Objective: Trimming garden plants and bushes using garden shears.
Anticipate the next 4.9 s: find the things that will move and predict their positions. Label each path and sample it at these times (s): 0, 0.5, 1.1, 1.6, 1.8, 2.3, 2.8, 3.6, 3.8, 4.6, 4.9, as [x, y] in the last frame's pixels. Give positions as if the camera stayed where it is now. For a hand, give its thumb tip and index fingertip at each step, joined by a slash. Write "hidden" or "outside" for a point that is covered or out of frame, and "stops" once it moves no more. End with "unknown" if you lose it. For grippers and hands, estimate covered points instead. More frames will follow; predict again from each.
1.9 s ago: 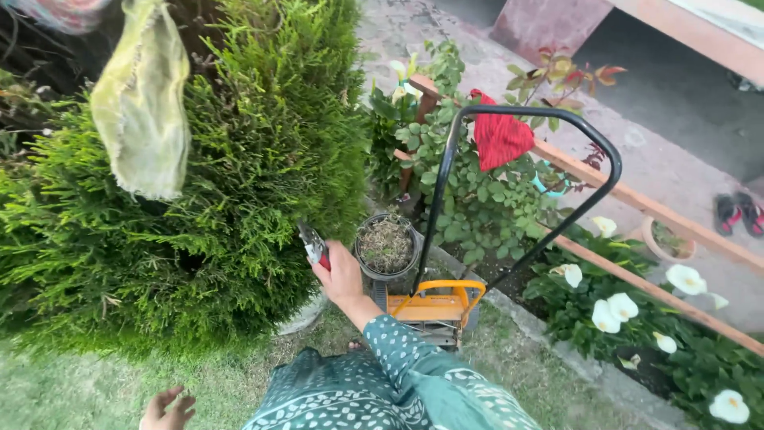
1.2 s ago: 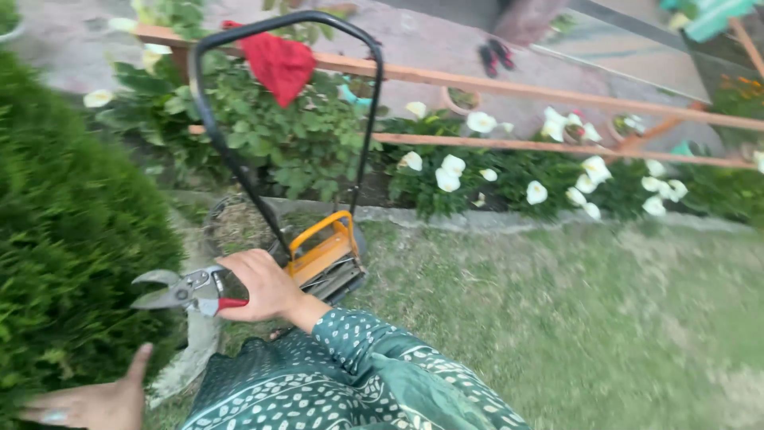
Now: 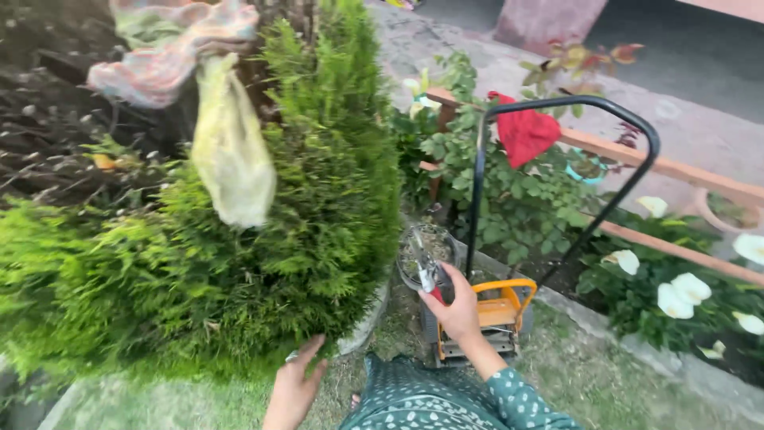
red-handled pruning shears: [430, 274] [369, 222] [379, 217] [363, 198] [353, 191] [383, 208] [344, 198] [425, 255] [405, 275] [366, 250] [382, 257]
left hand: [328, 359]/[320, 329] [324, 340]/[324, 315] [314, 359]/[319, 339] [316, 360]/[321, 339] [310, 364]/[313, 342] [309, 353]/[313, 332] [332, 360]/[327, 336] [372, 365]/[374, 345] [382, 385]/[386, 372] [359, 393]/[367, 382] [355, 392]/[363, 381]
right hand: [423, 291]/[439, 263] [363, 247]/[378, 213] [381, 237]/[383, 232] [351, 224]/[379, 194] [346, 209]/[362, 199] [372, 230]/[388, 201] [336, 225]/[362, 190] [418, 274]/[432, 251] [405, 295]/[424, 254] [366, 260]/[378, 236] [380, 268]/[388, 255]

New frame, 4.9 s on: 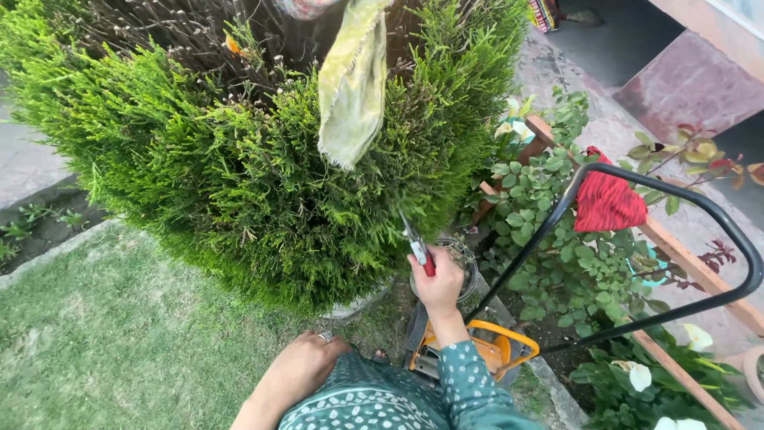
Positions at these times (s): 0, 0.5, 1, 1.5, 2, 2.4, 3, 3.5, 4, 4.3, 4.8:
red-handled pruning shears: [418, 248] [417, 278] [400, 242] [429, 273] [412, 246] [422, 261] [421, 239] [415, 274] [409, 243] [401, 259] [398, 258]
left hand: [336, 355]/[347, 350] [338, 346]/[353, 340] [333, 350]/[346, 344] [359, 349]/[375, 342] [349, 354]/[364, 347] [346, 353]/[359, 347] [341, 353]/[354, 345] [338, 351]/[348, 345] [328, 352]/[335, 352] [335, 345]/[343, 340] [343, 345]/[354, 339]
right hand: [411, 257]/[424, 250] [411, 289]/[436, 262] [395, 251]/[423, 241] [417, 285]/[443, 266] [399, 254]/[415, 247] [409, 274]/[421, 264] [410, 248]/[423, 255] [399, 282]/[425, 264] [397, 256]/[410, 258] [387, 272]/[407, 255] [389, 269]/[400, 279]

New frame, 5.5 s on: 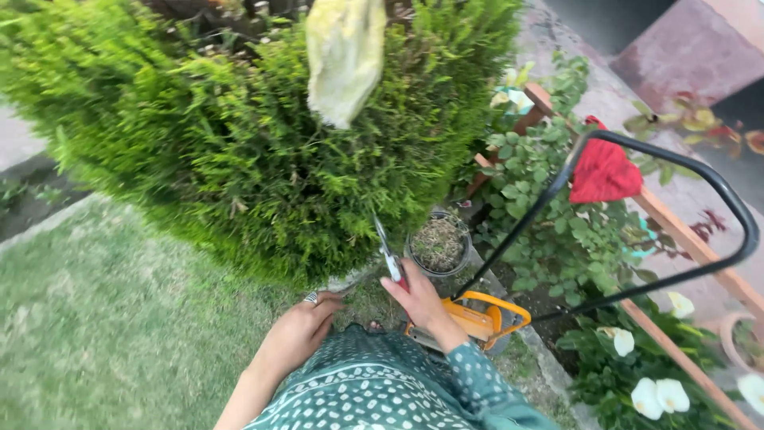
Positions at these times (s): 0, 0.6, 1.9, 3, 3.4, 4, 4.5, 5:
red-handled pruning shears: [392, 260] [396, 252] [371, 264] [337, 306] [326, 289] [321, 289] [323, 304] [313, 291]
left hand: [330, 317]/[341, 307] [313, 325]/[321, 312] [273, 391]/[276, 376] outside outside outside outside outside
right hand: [382, 280]/[391, 279] [389, 264]/[417, 237] [373, 282]/[378, 287] [321, 302]/[338, 312] [329, 294]/[335, 305] [316, 302]/[342, 290] [324, 313]/[334, 321] [314, 298]/[324, 311]

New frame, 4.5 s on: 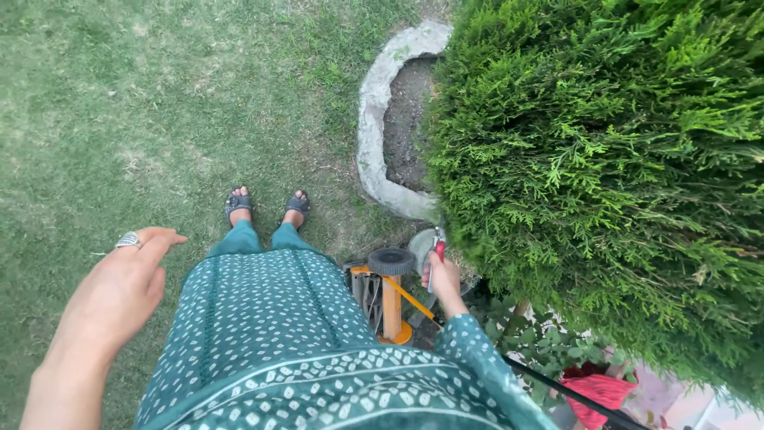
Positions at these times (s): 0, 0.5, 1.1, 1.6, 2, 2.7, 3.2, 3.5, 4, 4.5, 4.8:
red-handled pruning shears: [437, 248] [439, 229] [435, 191] [419, 195] [426, 172] [412, 194] [421, 191] [428, 180] [420, 180] [407, 163] [439, 163]
left hand: [146, 276]/[175, 243] [120, 264]/[160, 235] [77, 236]/[118, 212] [96, 170]/[139, 155] [99, 136]/[139, 126] [64, 37]/[98, 32] [116, 28]/[145, 31] [111, 50]/[147, 45] [131, 71]/[156, 67] [165, 56]/[189, 58] [181, 37]/[192, 47]
right hand: [430, 255]/[424, 266] [431, 232]/[426, 250] [428, 190]/[423, 201] [413, 211]/[410, 219] [418, 172]/[413, 185] [402, 192]/[396, 208] [419, 176]/[413, 188] [420, 179]/[410, 193] [421, 165]/[411, 181] [401, 170]/[392, 181] [433, 155]/[428, 172]

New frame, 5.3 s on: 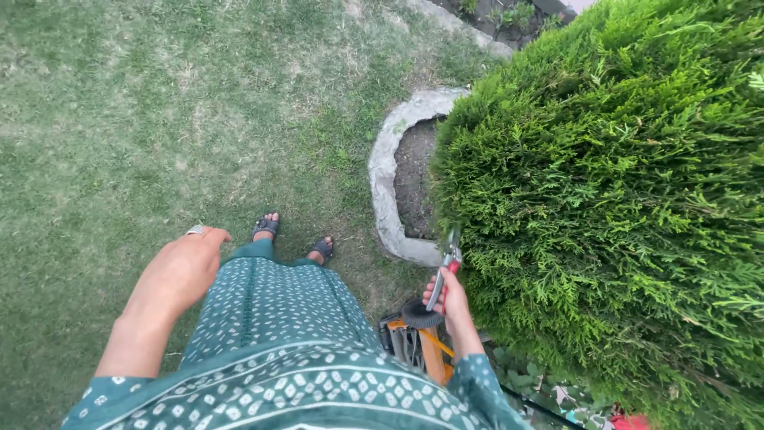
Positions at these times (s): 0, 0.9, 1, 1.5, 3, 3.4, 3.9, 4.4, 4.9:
red-handled pruning shears: [448, 265] [444, 228] [444, 212] [445, 197] [446, 160] [448, 157] [448, 161] [446, 167] [454, 165]
left hand: [212, 252]/[224, 245] [199, 231]/[216, 221] [180, 230]/[201, 219] [167, 158]/[191, 146] outside outside outside outside outside
right hand: [442, 268]/[432, 280] [433, 226]/[432, 238] [436, 214]/[430, 227] [435, 199]/[426, 209] [445, 151]/[434, 172] [442, 159]/[432, 173] [443, 156]/[430, 177] [438, 169]/[425, 183] [446, 167]/[436, 177]

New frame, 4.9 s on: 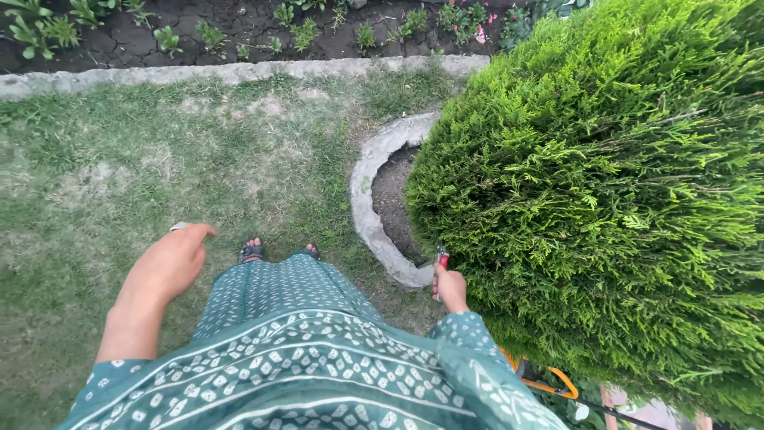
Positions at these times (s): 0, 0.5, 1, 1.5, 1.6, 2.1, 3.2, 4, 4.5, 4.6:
red-handled pruning shears: [441, 262] [433, 227] [431, 220] [426, 206] [424, 204] [431, 231] [425, 232] [428, 229] [414, 252] [415, 249]
left hand: [194, 245]/[212, 233] [187, 249]/[203, 237] [197, 249]/[212, 236] [200, 256]/[213, 239] [195, 262]/[208, 244] [180, 257]/[198, 242] [173, 267]/[189, 252] [172, 286]/[186, 269] stops
right hand: [436, 266]/[432, 279] [429, 224]/[420, 237] [429, 216]/[417, 233] [423, 195]/[418, 215] [422, 198]/[420, 211] [425, 225]/[422, 237] [420, 232]/[419, 241] [427, 220]/[421, 234] [412, 249]/[406, 261] [415, 246]/[406, 259]

